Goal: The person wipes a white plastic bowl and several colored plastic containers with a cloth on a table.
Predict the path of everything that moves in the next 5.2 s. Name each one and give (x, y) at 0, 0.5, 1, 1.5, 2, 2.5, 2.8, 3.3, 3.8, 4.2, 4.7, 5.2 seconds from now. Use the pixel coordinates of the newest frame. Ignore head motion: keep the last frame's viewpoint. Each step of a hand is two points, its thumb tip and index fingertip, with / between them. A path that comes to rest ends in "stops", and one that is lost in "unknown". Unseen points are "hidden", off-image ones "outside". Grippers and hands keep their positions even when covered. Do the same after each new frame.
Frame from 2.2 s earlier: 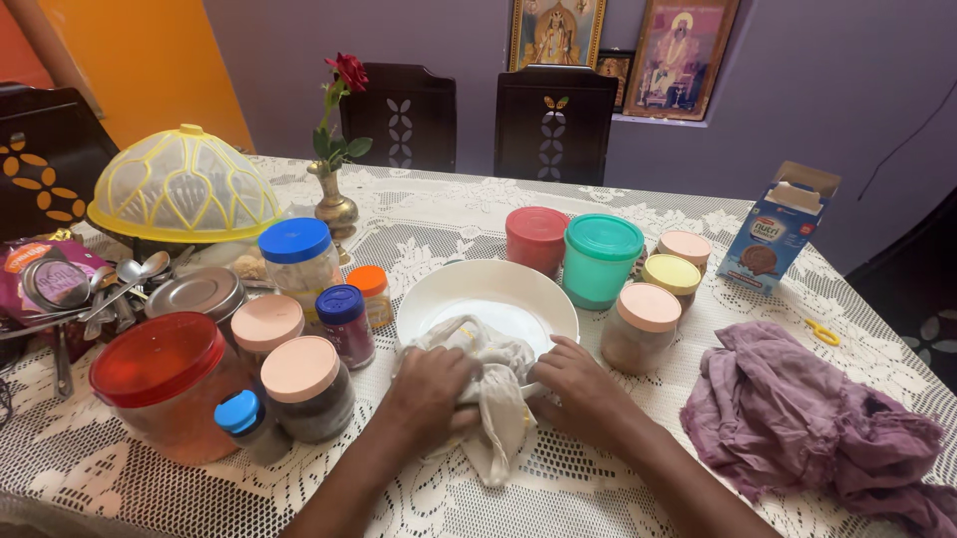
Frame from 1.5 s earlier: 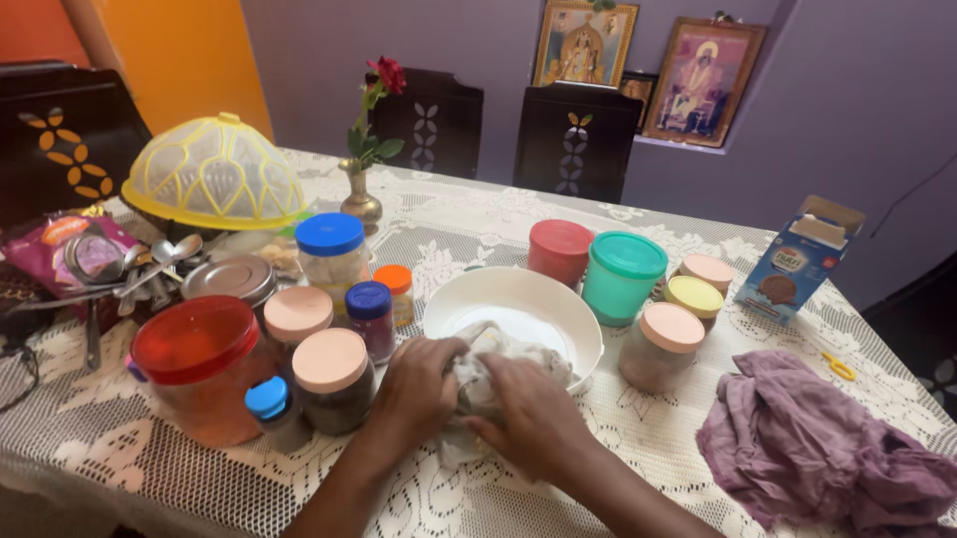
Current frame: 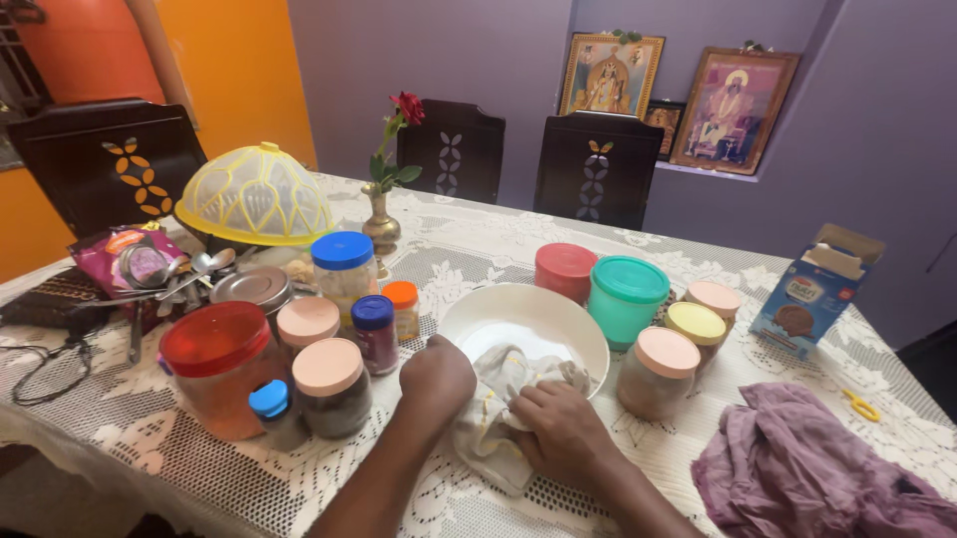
white plastic bowl: (523, 347) (526, 352) (534, 355) (537, 350) (530, 345) (528, 345) (527, 346) (517, 347) (531, 351) (543, 352) (529, 345) (526, 349)
left hand: (451, 361)/(434, 351) (462, 308)/(461, 306) (471, 344)/(458, 321) (484, 343)/(465, 325) (455, 350)/(441, 333) (463, 308)/(458, 292) (448, 348)/(438, 339) (442, 360)/(423, 343) (463, 308)/(459, 308) (458, 334)/(452, 330) (456, 307)/(456, 305) (446, 328)/(448, 317)
right hand: (508, 435)/(517, 417) (497, 435)/(514, 419) (510, 443)/(539, 430) (501, 425)/(522, 418) (493, 427)/(517, 420) (486, 428)/(508, 414) (486, 427)/(508, 414) (487, 436)/(505, 416) (491, 434)/(511, 418) (484, 431)/(504, 416) (493, 423)/(508, 409) (493, 429)/(509, 413)

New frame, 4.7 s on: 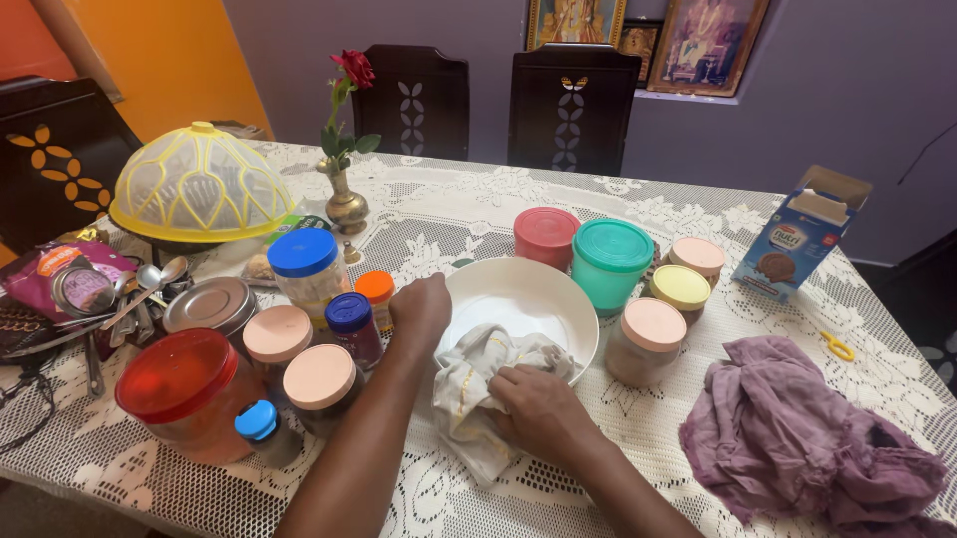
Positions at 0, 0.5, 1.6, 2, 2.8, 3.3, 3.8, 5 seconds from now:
left hand: (435, 291)/(434, 288) (427, 317)/(428, 303) (436, 341)/(411, 321) (443, 286)/(456, 276) (445, 277)/(455, 267) (434, 303)/(440, 295) (439, 301)/(428, 272) (456, 339)/(436, 306)
right hand: (487, 419)/(501, 403) (487, 426)/(502, 408) (486, 424)/(498, 405) (486, 429)/(501, 412) (491, 424)/(501, 408) (477, 426)/(496, 410) (476, 435)/(491, 421) (535, 403)/(518, 372)

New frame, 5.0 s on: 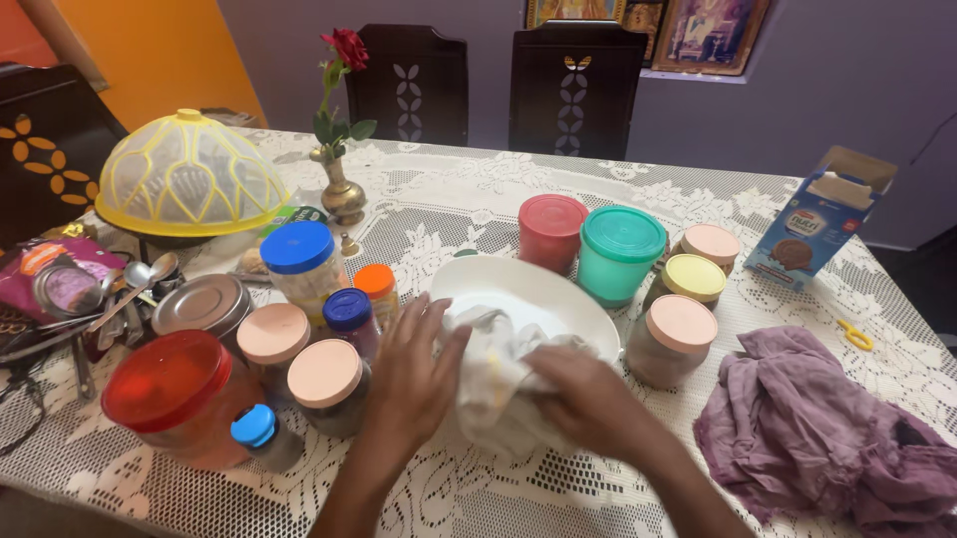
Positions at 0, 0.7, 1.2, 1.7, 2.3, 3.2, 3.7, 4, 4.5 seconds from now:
white plastic bowl: (523, 321) (566, 385) (522, 387) (525, 386) (523, 388) (523, 393) (521, 396) (520, 388) (520, 396)
off-white wiping cloth: (501, 377) (735, 246) (501, 398) (561, 396) (564, 414) (511, 346) (504, 345) (576, 422) (558, 389)
left hand: (466, 331)/(444, 297) (494, 370)/(478, 378) (507, 414)/(456, 363) (599, 379)/(566, 332) (575, 388)/(573, 359) (528, 335)/(503, 301) (519, 326)/(493, 303) (601, 423)/(597, 366) (574, 371)/(557, 323)
right hand: (546, 398)/(529, 366) (785, 263)/(758, 260) (586, 345)/(559, 334) (604, 387)/(619, 348) (602, 401)/(599, 380) (617, 378)/(611, 353) (614, 383)/(608, 356) (608, 409)/(599, 391) (619, 392)/(612, 379)

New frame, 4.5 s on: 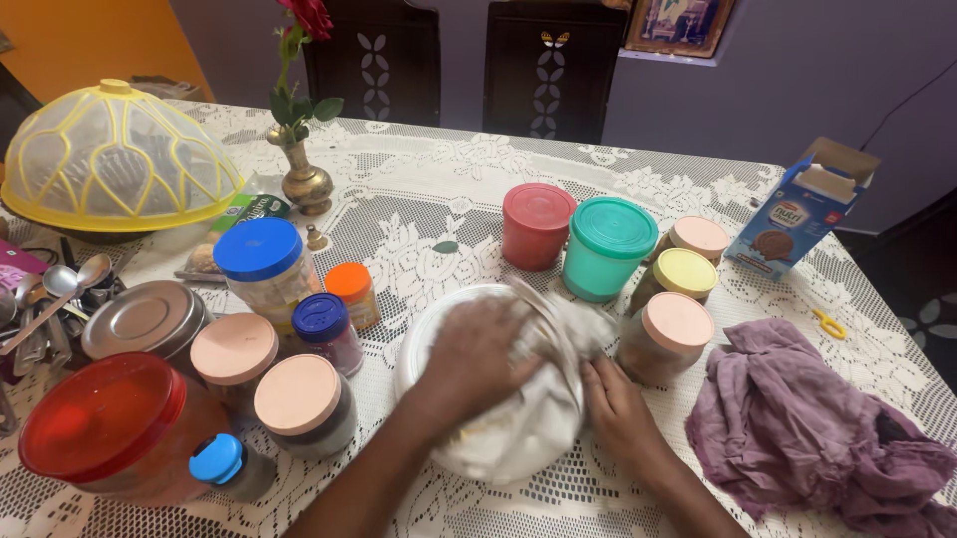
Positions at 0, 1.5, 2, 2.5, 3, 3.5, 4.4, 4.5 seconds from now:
white plastic bowl: (492, 381) (493, 378) (492, 380) (491, 379) (471, 361) stops
off-white wiping cloth: (531, 374) (484, 318) (547, 396) (520, 376) (518, 361) (544, 397) (553, 373) (552, 371)
left hand: (547, 354)/(528, 306) (494, 308)/(457, 277) (574, 384)/(565, 334) (546, 375)/(526, 317) (545, 364)/(510, 284) (547, 414)/(574, 363) (558, 371)/(550, 337) (567, 369)/(548, 342)
right hand: (590, 372)/(583, 359) (590, 366)/(581, 337) (596, 388)/(588, 371) (576, 382)/(575, 361) (578, 384)/(569, 360) (569, 409)/(568, 406) (582, 411)/(570, 375) (575, 407)/(569, 374)

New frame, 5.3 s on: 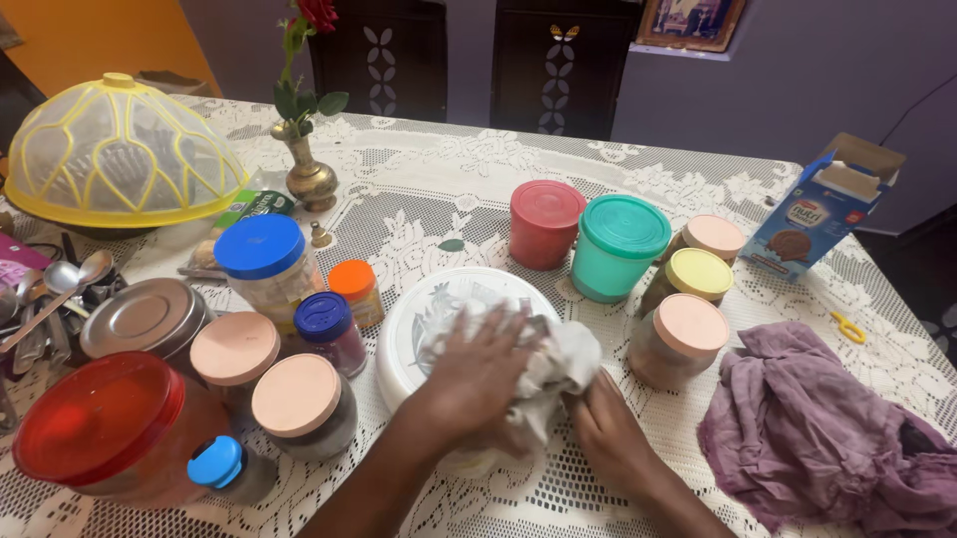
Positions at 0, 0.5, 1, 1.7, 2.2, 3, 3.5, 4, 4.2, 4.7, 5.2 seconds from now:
white plastic bowl: (474, 359) (470, 356) (512, 389) (503, 401) (507, 393) (512, 391) (516, 366) (504, 364) stops
off-white wiping cloth: (520, 374) (479, 306) (475, 325) (459, 328) (471, 320) (466, 336) (456, 333) (530, 281) (498, 299) (516, 405) (487, 305)
left hand: (536, 430)/(533, 318) (495, 325)/(450, 261) (490, 344)/(442, 318) (455, 308)/(424, 299) (456, 309)/(447, 266) (488, 302)/(440, 296) (454, 313)/(434, 295) (603, 326)/(608, 304) (543, 289)/(519, 276) (551, 440)/(541, 372) (519, 296)/(491, 249)
right hand: (571, 387)/(562, 362) (557, 380)/(567, 334) (597, 356)/(603, 335) (583, 364)/(582, 330) (552, 390)/(600, 339) (538, 405)/(603, 348) (569, 347)/(575, 296) (589, 332)/(608, 293) (588, 333)/(608, 295) (586, 338)/(580, 302) (590, 338)/(585, 307)

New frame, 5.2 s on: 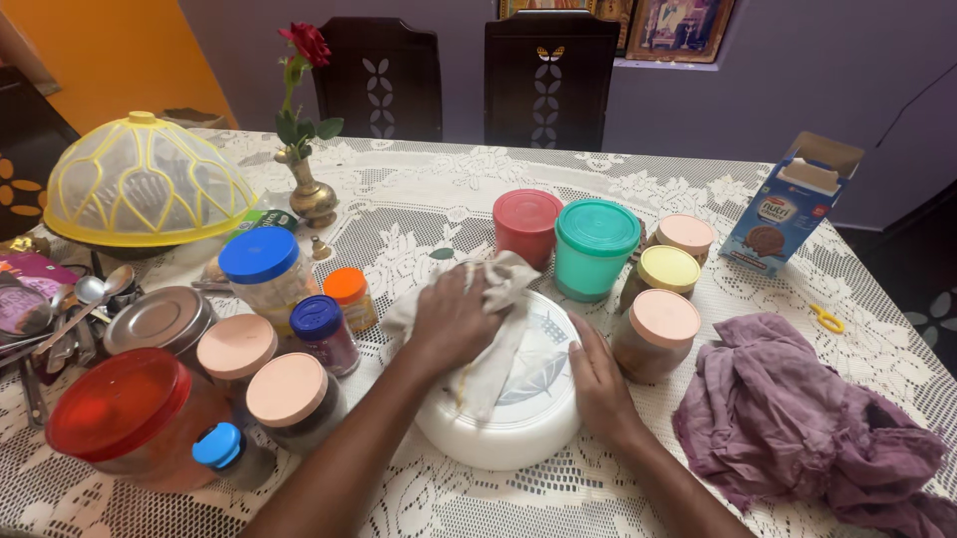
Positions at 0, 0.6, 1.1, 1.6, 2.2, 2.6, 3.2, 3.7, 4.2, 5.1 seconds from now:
white plastic bowl: (498, 374) (494, 377) (498, 374) (494, 379) (490, 380) (488, 380) (492, 370) (490, 371) (478, 382) (465, 396)
off-white wiping cloth: (478, 317) (515, 311) (534, 365) (460, 339) (498, 313) (528, 355) (539, 325) (533, 324) (461, 378) (490, 386)
left hand: (508, 307)/(481, 263) (554, 327)/(534, 283) (552, 431)/(559, 374) (501, 345)/(462, 294) (550, 321)/(529, 273) (558, 450)/(556, 381) (568, 409)/(588, 323) (584, 349)/(583, 331) (525, 457)/(478, 342) (529, 489)/(542, 402)
right hand: (577, 345)/(573, 316) (577, 353)/(571, 327) (569, 356)/(564, 326) (586, 344)/(571, 322) (586, 348)/(569, 327) (584, 356)/(583, 336) (592, 380)/(600, 325) (580, 358)/(594, 316) (567, 356)/(572, 322) (555, 375)/(542, 362)

